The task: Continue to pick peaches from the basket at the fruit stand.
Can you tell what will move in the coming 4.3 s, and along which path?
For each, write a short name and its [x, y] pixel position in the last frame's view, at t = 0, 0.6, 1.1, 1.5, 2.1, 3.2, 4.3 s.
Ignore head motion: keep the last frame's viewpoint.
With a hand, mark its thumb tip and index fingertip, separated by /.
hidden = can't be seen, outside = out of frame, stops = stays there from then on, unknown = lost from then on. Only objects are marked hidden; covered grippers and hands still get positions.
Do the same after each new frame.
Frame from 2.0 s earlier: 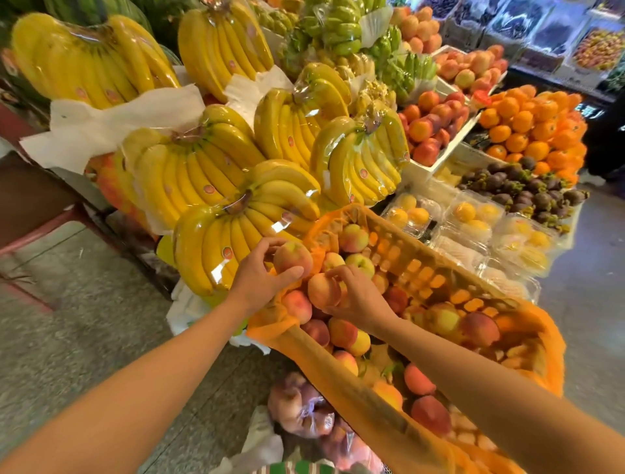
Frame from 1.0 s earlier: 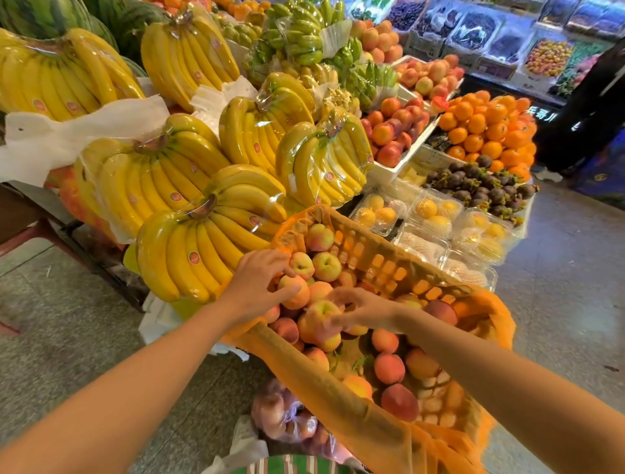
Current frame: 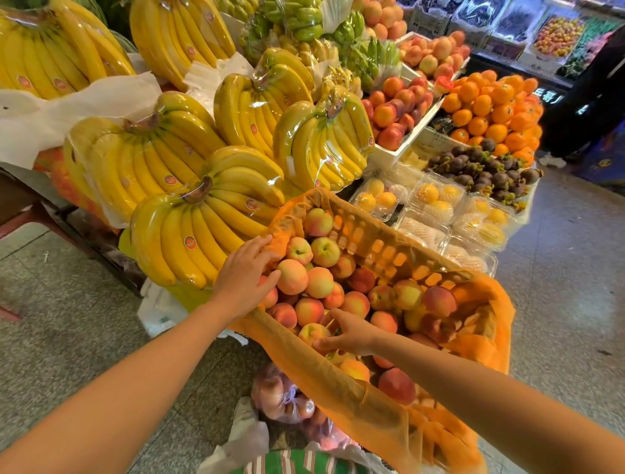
golden red peach: [353, 370] [353, 370] [353, 370] [355, 376] [350, 364] [309, 244] [351, 256]
dark red peach: [396, 385] [396, 385] [396, 385] [393, 385] [397, 385] [351, 276] [354, 279]
left hand: [281, 270]/[280, 257] [314, 276]/[318, 273] [361, 357]/[367, 346] [354, 378]/[372, 371] [355, 368]/[365, 357] [315, 248]/[317, 228] [358, 264]/[351, 231]
right hand: [313, 342]/[321, 320] [345, 336]/[341, 315] [408, 390]/[384, 362] [402, 386]/[390, 370] [396, 391]/[383, 369] [338, 282]/[363, 263] [353, 256]/[358, 252]

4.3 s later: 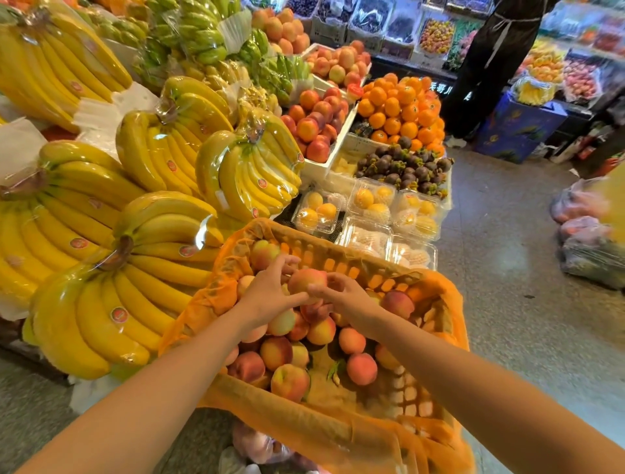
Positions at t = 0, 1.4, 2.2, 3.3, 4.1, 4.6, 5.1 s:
golden red peach: [307, 283] [329, 305] stops
pink peach: [396, 305] [396, 305] hidden [358, 309] [306, 293] stops
left hand: [315, 293]/[301, 259] [302, 283]/[307, 271] [334, 335]/[347, 316] [322, 338]/[332, 319] [284, 324]/[288, 299] [318, 363]/[329, 343] [312, 376]/[332, 358]
right hand: [309, 285]/[313, 278] [340, 292]/[345, 286] [396, 313]/[393, 289] [350, 312]/[359, 290] [298, 302]/[309, 281] [345, 355]/[343, 340] [366, 372]/[348, 347]

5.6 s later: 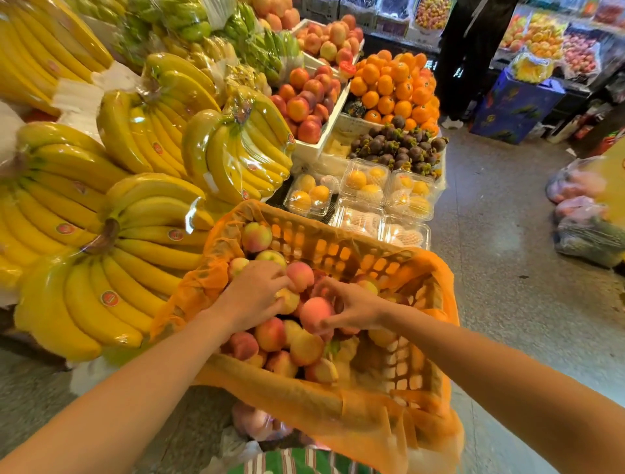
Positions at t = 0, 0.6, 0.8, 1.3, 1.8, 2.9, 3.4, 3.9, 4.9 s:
red-orange peach: [316, 315] [276, 359] [282, 363] stops
yellow-green blushed peach: [365, 288] [365, 288] [365, 288] [361, 289] [357, 289] [296, 249] stops
coral peach: [349, 318] [349, 318] [349, 318] [349, 318] [349, 318] [349, 318] [349, 318] [354, 321] [304, 299]
left hand: [284, 300]/[291, 288] [262, 312]/[277, 284] [269, 304]/[280, 283] [316, 303]/[334, 287] [308, 301]/[325, 286] [274, 274]/[283, 241] [354, 318]/[361, 300] [355, 333]/[365, 304] [308, 318]/[313, 286]
right hand: [315, 326]/[313, 293] [288, 362]/[278, 337] [297, 345]/[289, 329] [363, 300]/[356, 273] [354, 295]/[359, 276] [315, 269]/[315, 255] [404, 286]/[401, 269] [409, 294]/[406, 274] [388, 281]/[400, 249]

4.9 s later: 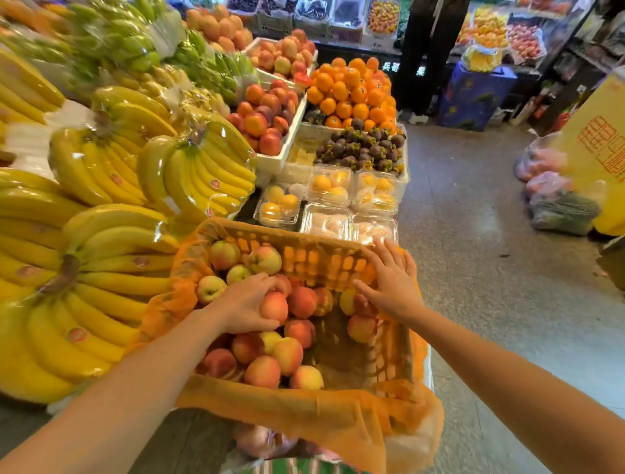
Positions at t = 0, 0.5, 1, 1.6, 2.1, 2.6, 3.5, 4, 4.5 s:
coral peach: [273, 307] [222, 338] [221, 337] [214, 340] stops
deep pink peach: [364, 303] [364, 303] [364, 303] hidden hidden [265, 272] [233, 281] stops
left hand: [278, 325]/[281, 293] [221, 362]/[238, 327] [245, 348]/[237, 320] [301, 322]/[317, 296] [290, 316]/[305, 294] [221, 292]/[219, 268] [203, 290]/[208, 277] [222, 292]/[221, 265] [277, 278]/[286, 243]
right hand: [353, 278]/[361, 245] [334, 274]/[343, 236] [346, 273]/[346, 241] [353, 308]/[344, 291] [353, 298]/[346, 289] [262, 291]/[258, 256] [237, 297]/[220, 269] [239, 292]/[230, 260] [303, 293]/[310, 280]

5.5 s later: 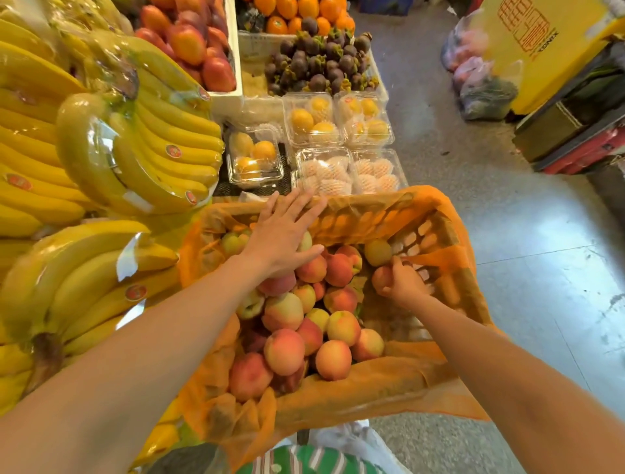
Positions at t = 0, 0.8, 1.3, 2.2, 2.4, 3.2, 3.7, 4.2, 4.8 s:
large orange-pink peach: [384, 280] [297, 302] [247, 335] stops
yellow peach with red patch: hidden hidden hidden [349, 255] [349, 255] [367, 271] [367, 276] [339, 303] [333, 299]
left hand: [324, 243]/[326, 195] [282, 250]/[293, 229] [236, 259]/[240, 225] [302, 229]/[314, 201] stops
right hand: [378, 289]/[392, 262] [296, 313]/[299, 281] [250, 350]/[244, 308] [358, 280]/[351, 243] [357, 278]/[351, 245] [369, 292]/[357, 252] [366, 296]/[360, 258] [335, 317]/[331, 284] [335, 310]/[329, 278]

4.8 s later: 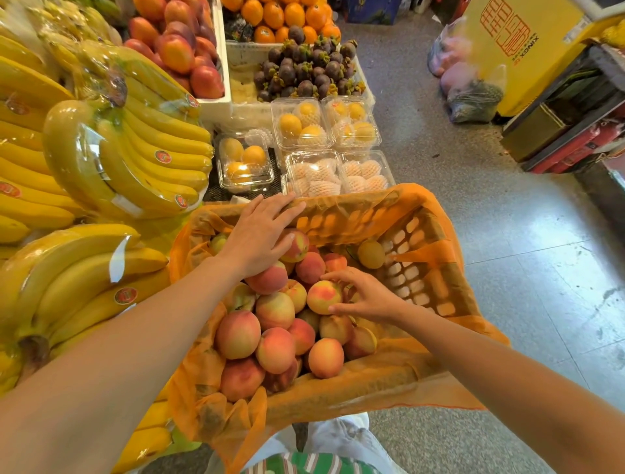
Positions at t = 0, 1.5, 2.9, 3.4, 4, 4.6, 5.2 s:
yellow peach with red patch: [324, 297] [320, 296] [324, 302] [318, 313] [323, 306] stops
green-yellow peach: [370, 254] [320, 330] [314, 358] stops
left hand: [293, 231]/[303, 200] [288, 238]/[296, 205] [274, 253]/[277, 221] [274, 250]/[277, 223] [276, 250]/[279, 222] [275, 255]/[277, 230] [277, 255]/[277, 229]
right hand: [326, 308]/[320, 277] [321, 346]/[310, 304] [317, 311]/[323, 278] [324, 326]/[313, 286] [326, 295]/[322, 275] [323, 262]/[330, 254] [315, 278]/[328, 252]

